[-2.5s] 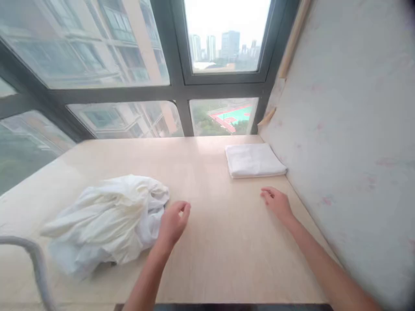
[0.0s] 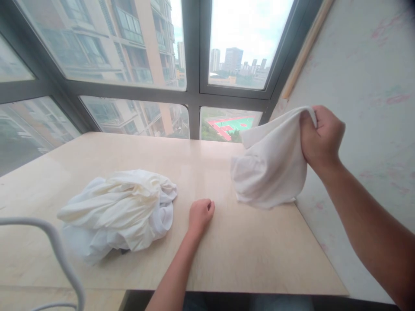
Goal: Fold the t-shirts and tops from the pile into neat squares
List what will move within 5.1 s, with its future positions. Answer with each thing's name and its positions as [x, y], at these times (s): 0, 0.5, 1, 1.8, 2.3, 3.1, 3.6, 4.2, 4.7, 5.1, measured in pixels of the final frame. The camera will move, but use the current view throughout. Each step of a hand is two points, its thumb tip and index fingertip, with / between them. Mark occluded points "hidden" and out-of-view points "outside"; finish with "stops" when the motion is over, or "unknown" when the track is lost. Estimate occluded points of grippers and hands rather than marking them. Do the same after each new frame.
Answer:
white t-shirt with dark graphic print: [271, 162] [247, 182] [220, 203] [217, 189] [183, 196] [114, 210] stops
white t-shirt with small chest logo: [260, 179] [260, 179] [260, 179] [260, 179] [260, 179] [260, 179] [257, 178] [256, 181] [288, 154] [285, 186]
left hand: [212, 203]/[210, 213] [212, 203]/[210, 213] [180, 203]/[185, 196] [204, 189]/[207, 179] unknown
right hand: [291, 117]/[285, 125] [253, 155]/[254, 163] [250, 175]/[242, 167] [256, 193]/[254, 188] [257, 194]/[254, 189] [261, 187]/[258, 184] [259, 174]/[258, 176] [265, 183]/[262, 183] [281, 137]/[278, 129] [326, 97]/[317, 97]

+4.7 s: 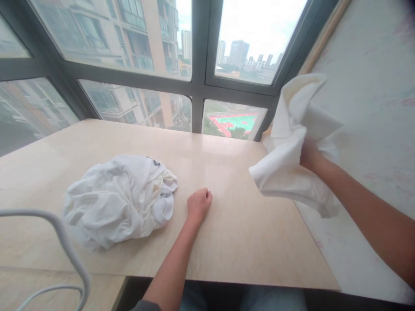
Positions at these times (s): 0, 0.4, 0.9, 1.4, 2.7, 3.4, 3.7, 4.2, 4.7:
white t-shirt with small chest logo: [295, 151] [291, 183] [254, 219] [248, 221] [122, 165] [132, 192] stops
left hand: [210, 193]/[208, 199] [210, 192]/[209, 199] [207, 189]/[208, 197] [206, 189]/[208, 194] [111, 174]/[93, 167] [197, 211]/[197, 217] [225, 211]/[223, 223] [224, 211]/[219, 220] [225, 211]/[220, 220]
right hand: [290, 133]/[287, 125] [349, 91]/[336, 91] [275, 175]/[268, 175] [282, 195]/[279, 199] [281, 197]/[278, 201] [280, 197]/[277, 198] [259, 215]/[256, 219] [261, 210]/[270, 225] [237, 213]/[245, 224]

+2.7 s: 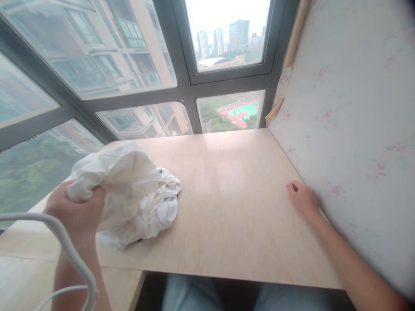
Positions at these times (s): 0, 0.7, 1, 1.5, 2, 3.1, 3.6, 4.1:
white t-shirt with small chest logo: [118, 181] [129, 203] stops
left hand: [109, 190]/[95, 187] [190, 212]/[192, 217] [220, 210]/[220, 220] [223, 209]/[220, 218] [224, 208]/[221, 218] [228, 210]/[225, 220] [224, 206]/[223, 216] [229, 216]/[229, 224]
right hand: [290, 186]/[289, 190] [287, 187]/[285, 187] [260, 210]/[258, 214] [254, 205]/[265, 220] [237, 209]/[246, 219] [239, 205]/[248, 217] [234, 210]/[242, 221] [234, 210]/[243, 220]

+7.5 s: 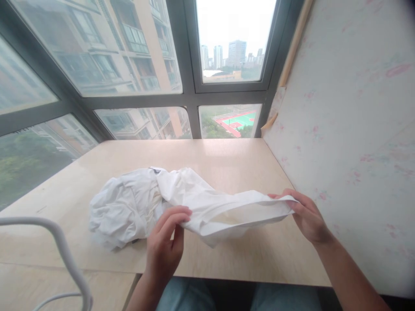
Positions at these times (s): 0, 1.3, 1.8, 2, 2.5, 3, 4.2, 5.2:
white t-shirt with dark graphic print: [122, 208] [122, 208] [122, 208] [122, 208] [122, 208] [122, 208] [122, 208] [115, 201]
white t-shirt with small chest logo: [217, 209] [222, 223] [229, 170] [236, 126] [234, 191] [228, 194] [227, 200] [223, 205]
left hand: [182, 221]/[189, 223] [164, 187]/[167, 184] [50, 108]/[58, 119] unknown
right hand: [286, 200]/[279, 207] [285, 191]/[282, 192] outside unknown

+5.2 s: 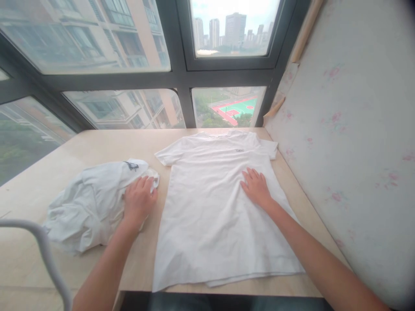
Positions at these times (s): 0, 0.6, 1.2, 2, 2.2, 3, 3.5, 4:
white t-shirt with dark graphic print: [92, 205] [96, 196] stops
white t-shirt with small chest logo: [220, 206] [225, 205] [225, 206] [224, 205] [222, 206] [223, 206] [223, 206] [224, 196]
left hand: [156, 191]/[156, 182] [161, 276]/[155, 259] [148, 272]/[145, 259] [146, 277]/[145, 270] [146, 280]/[144, 275] [194, 246]/[191, 227] [200, 221]/[194, 206] [232, 177]/[228, 166]
right hand: [243, 183]/[243, 174] [315, 261]/[312, 243] [330, 254]/[321, 245] [323, 262]/[315, 257] [322, 265]/[314, 260] [272, 234]/[268, 218] [280, 196]/[278, 188] unknown

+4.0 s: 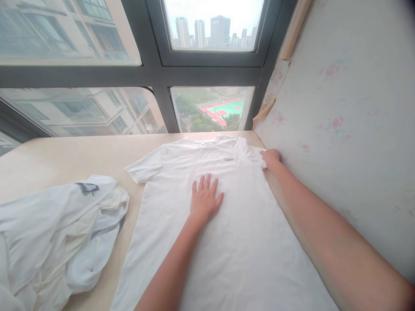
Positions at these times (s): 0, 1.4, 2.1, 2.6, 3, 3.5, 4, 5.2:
white t-shirt with small chest logo: [214, 214] [212, 216] [212, 216] [213, 216] [205, 215] [193, 215] stops

